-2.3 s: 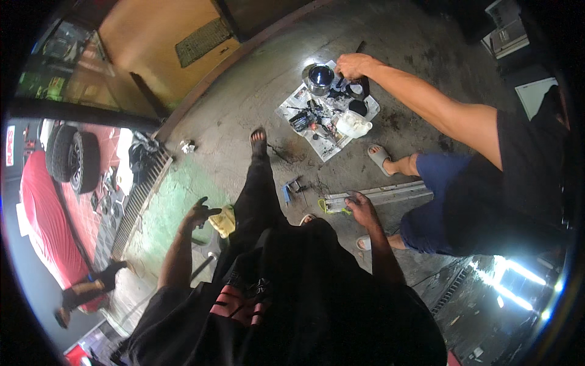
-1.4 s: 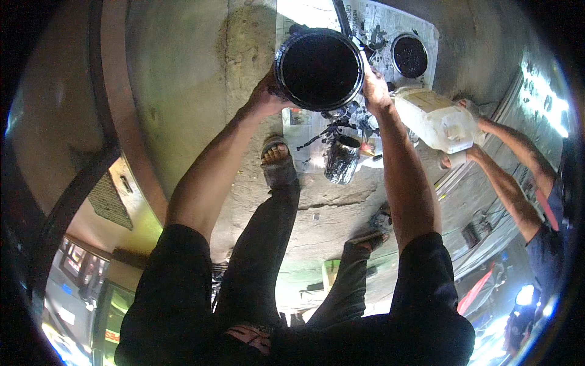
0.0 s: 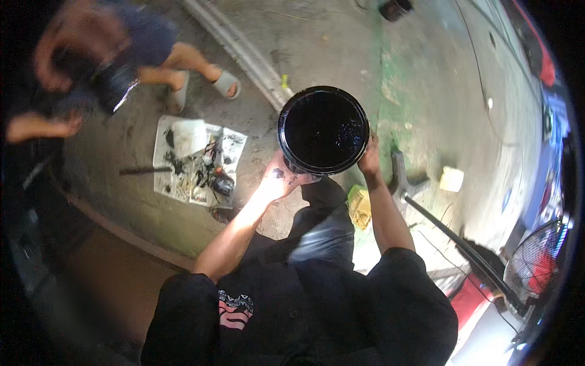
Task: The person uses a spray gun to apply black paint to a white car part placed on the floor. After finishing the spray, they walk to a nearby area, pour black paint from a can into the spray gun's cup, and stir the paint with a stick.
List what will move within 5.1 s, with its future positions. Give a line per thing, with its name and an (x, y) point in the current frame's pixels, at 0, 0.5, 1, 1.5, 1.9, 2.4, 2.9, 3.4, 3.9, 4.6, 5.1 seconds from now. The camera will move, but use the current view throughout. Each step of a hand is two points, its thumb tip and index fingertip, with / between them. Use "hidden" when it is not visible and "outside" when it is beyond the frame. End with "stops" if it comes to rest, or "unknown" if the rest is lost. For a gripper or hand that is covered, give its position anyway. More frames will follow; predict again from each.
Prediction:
open can of black paint: (323, 131) (444, 94) (389, 82) (379, 110) stops
yellow plastic jerrycan: (359, 208) (359, 208) (359, 208) (359, 208) (357, 205) (384, 187) (390, 155) (384, 156) stops
left hand: (307, 186)/(295, 152) (424, 121)/(411, 82) (358, 79)/(366, 72) (338, 104)/(341, 96) (348, 88)/(339, 61) (298, 108)/(285, 79) (234, 163)/(212, 144) (261, 174)/(245, 156) (263, 171)/(247, 151) (278, 175)/(256, 154) (289, 182)/(265, 163)
right hand: (354, 134)/(347, 130) (447, 121)/(441, 116) (407, 100)/(397, 98) (382, 136)/(374, 138) (354, 225)/(362, 223) (386, 200)/(395, 191) (397, 132)/(400, 129) (389, 124)/(394, 125) (388, 130)/(390, 131) stops

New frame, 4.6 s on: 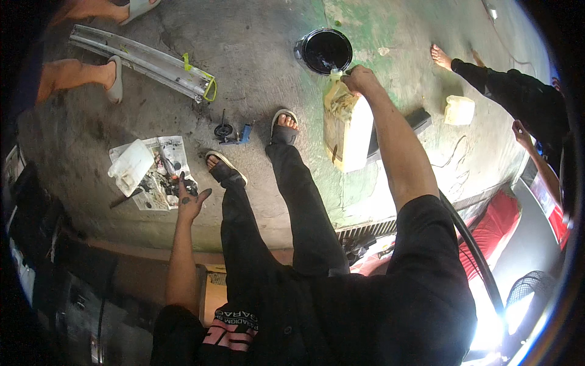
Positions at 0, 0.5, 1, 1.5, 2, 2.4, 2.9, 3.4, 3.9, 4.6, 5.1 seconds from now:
open can of black paint: (324, 51) (324, 51) (324, 51) (324, 51) (324, 51) (324, 50) (305, 74) (180, 205) (148, 220) stops
yellow plastic jerrycan: (347, 123) (348, 122) (337, 108) (329, 125) (321, 139) (321, 139) (321, 139) (321, 139) hidden hidden hidden
left hand: (209, 191)/(182, 173) (222, 198)/(193, 181) (229, 209)/(201, 196) (195, 245)/(176, 236) (212, 240)/(193, 229) (213, 231)/(196, 218) (213, 244)/(192, 236) (180, 245)/(169, 237) (165, 237)/(158, 234) (175, 228)/(165, 223) (176, 227)/(166, 226)
right hand: (343, 80)/(351, 76) (342, 78)/(351, 74) (357, 75)/(370, 68) (358, 121)/(365, 121) (374, 98)/(390, 99) (345, 57)/(337, 61) (339, 81)/(337, 82) (214, 187)/(220, 183) (156, 204)/(161, 198) (125, 193)/(121, 191) (119, 193)/(117, 188)

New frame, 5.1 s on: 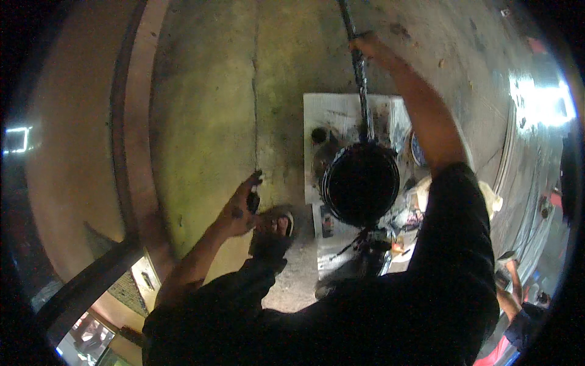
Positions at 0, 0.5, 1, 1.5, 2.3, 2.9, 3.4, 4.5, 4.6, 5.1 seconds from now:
long black stirring stick: (357, 62) (435, 86) (480, 210) (456, 215) (454, 215) (464, 210) (476, 166) (469, 183) (472, 188) (470, 201)
left hand: (269, 218)/(255, 172) (309, 204)/(303, 156) (328, 207)/(318, 149) (332, 206)/(317, 148) (331, 208)/(316, 149) (334, 209)/(322, 152) (336, 208)/(321, 149) (344, 207)/(333, 152) (343, 208)/(334, 152) (340, 204)/(330, 146)
right hand: (353, 57)/(360, 56) (455, 147)/(458, 142) (430, 212)/(439, 197) (380, 206)/(383, 197) (383, 199)/(388, 187) (383, 202)/(390, 189) (397, 184)/(402, 179) (395, 190)/(399, 184) (405, 176)/(408, 169) (401, 180)/(406, 176)

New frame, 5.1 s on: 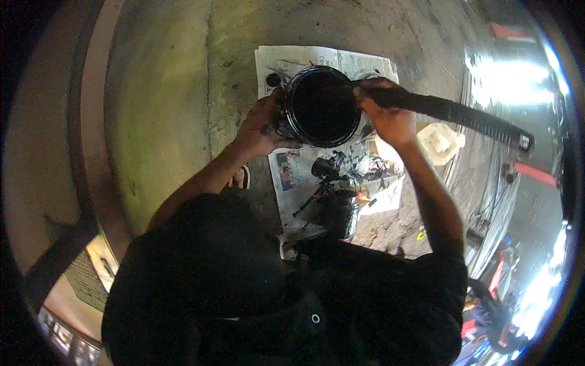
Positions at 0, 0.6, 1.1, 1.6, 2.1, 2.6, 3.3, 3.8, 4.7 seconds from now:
long black stirring stick: (430, 106) (418, 96) (404, 88) (367, 68) (371, 54) (363, 46) (383, 52) (370, 28) (392, 35)
left hand: (296, 145)/(281, 86) (288, 145)/(285, 84) (245, 144)/(255, 82) (329, 241)/(308, 188) (344, 218)/(314, 186) (335, 226)/(308, 193) (333, 222)/(309, 190) (333, 223)/(309, 190) (335, 222)/(315, 187)
right hand: (355, 100)/(360, 96) (366, 107)/(368, 104) (346, 106)/(349, 102) (336, 95)/(339, 87) (338, 88)/(342, 83) (332, 91)/(333, 84) (333, 76)/(338, 72) (337, 77)/(347, 68) (349, 86)/(351, 75)

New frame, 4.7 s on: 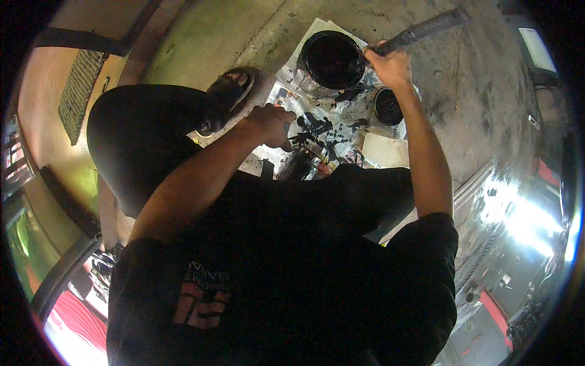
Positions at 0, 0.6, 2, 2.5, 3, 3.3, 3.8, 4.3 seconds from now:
long black stirring stick: (408, 38) (399, 47) (392, 42) (392, 45) (388, 43) (393, 42) (381, 48) (389, 41)
right hand: (357, 54)/(365, 52) (350, 49)/(357, 50) (345, 53)/(351, 50) (345, 49)/(350, 46) (346, 53)/(351, 51) (344, 50)/(351, 49) (347, 52)/(353, 52) (349, 52)/(354, 49)

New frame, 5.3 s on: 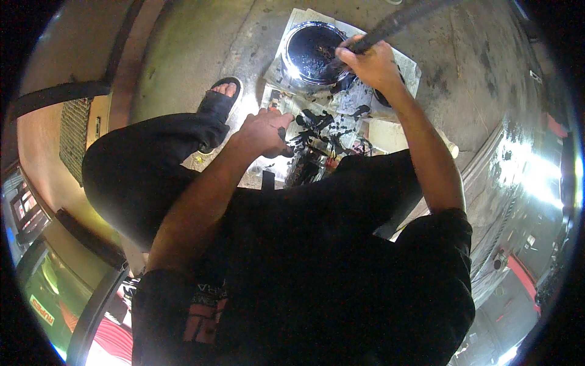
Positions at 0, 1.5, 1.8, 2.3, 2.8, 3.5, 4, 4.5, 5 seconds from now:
long black stirring stick: (384, 29) (394, 29) (363, 23) (373, 18) (383, 29) (386, 58) (385, 35) (427, 39) (462, 62)
left hand: (289, 155)/(287, 118) (291, 157)/(292, 121) (293, 156)/(294, 120) (295, 157)/(296, 121) (291, 157)/(293, 122) (295, 157)/(297, 122) (296, 157)/(297, 123) (305, 156)/(296, 121) (307, 157)/(298, 121)
right hand: (341, 47)/(344, 46) (334, 44)/(337, 40) (335, 36)/(344, 31) (349, 32)/(347, 24) (351, 43)/(358, 43) (328, 51)/(333, 47) (334, 51)/(336, 48) (374, 54)/(378, 45) (427, 52)/(425, 50)

